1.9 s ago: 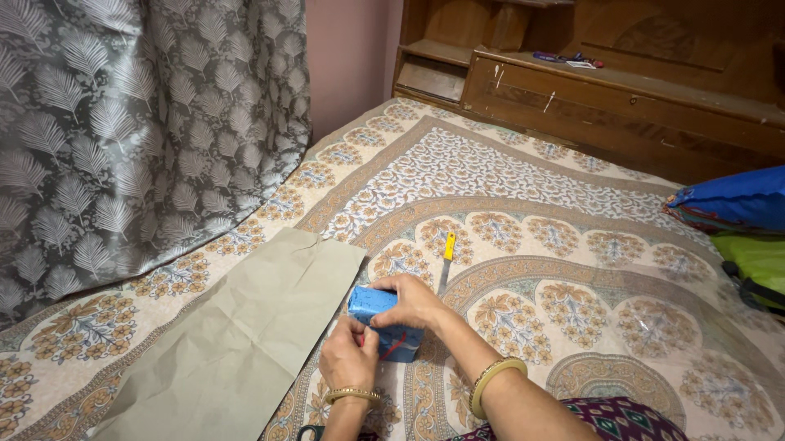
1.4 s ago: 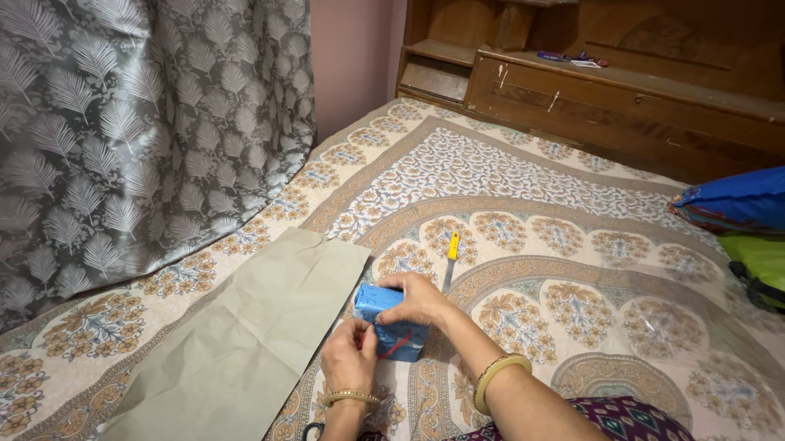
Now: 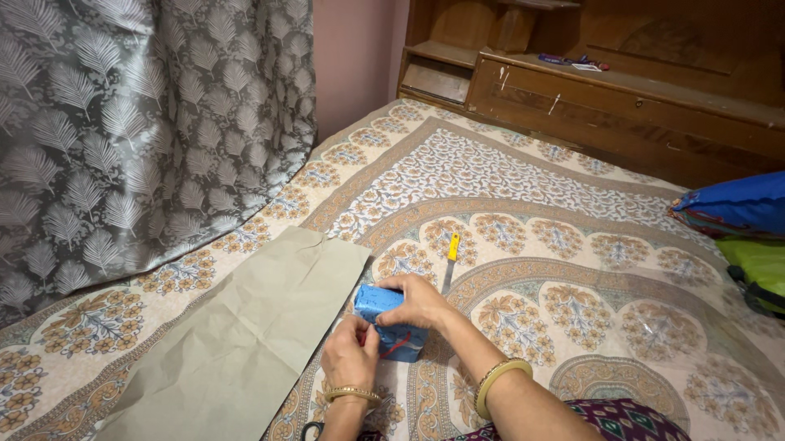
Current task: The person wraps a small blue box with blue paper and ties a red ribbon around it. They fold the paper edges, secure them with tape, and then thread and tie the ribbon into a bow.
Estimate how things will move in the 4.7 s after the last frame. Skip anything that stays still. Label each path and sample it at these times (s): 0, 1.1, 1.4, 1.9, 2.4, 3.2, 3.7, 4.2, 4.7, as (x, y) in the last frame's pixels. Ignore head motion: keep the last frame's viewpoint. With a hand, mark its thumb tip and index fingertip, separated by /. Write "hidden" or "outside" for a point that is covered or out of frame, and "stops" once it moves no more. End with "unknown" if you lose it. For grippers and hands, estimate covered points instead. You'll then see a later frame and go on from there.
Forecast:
left hand: (373, 329)/(365, 331) (371, 328)/(365, 327) (371, 327)/(365, 327) (371, 328)/(365, 328) (371, 329)/(364, 328) (368, 326)/(365, 325) (349, 310)/(349, 316) (355, 318)/(348, 305) (367, 323)/(363, 323)

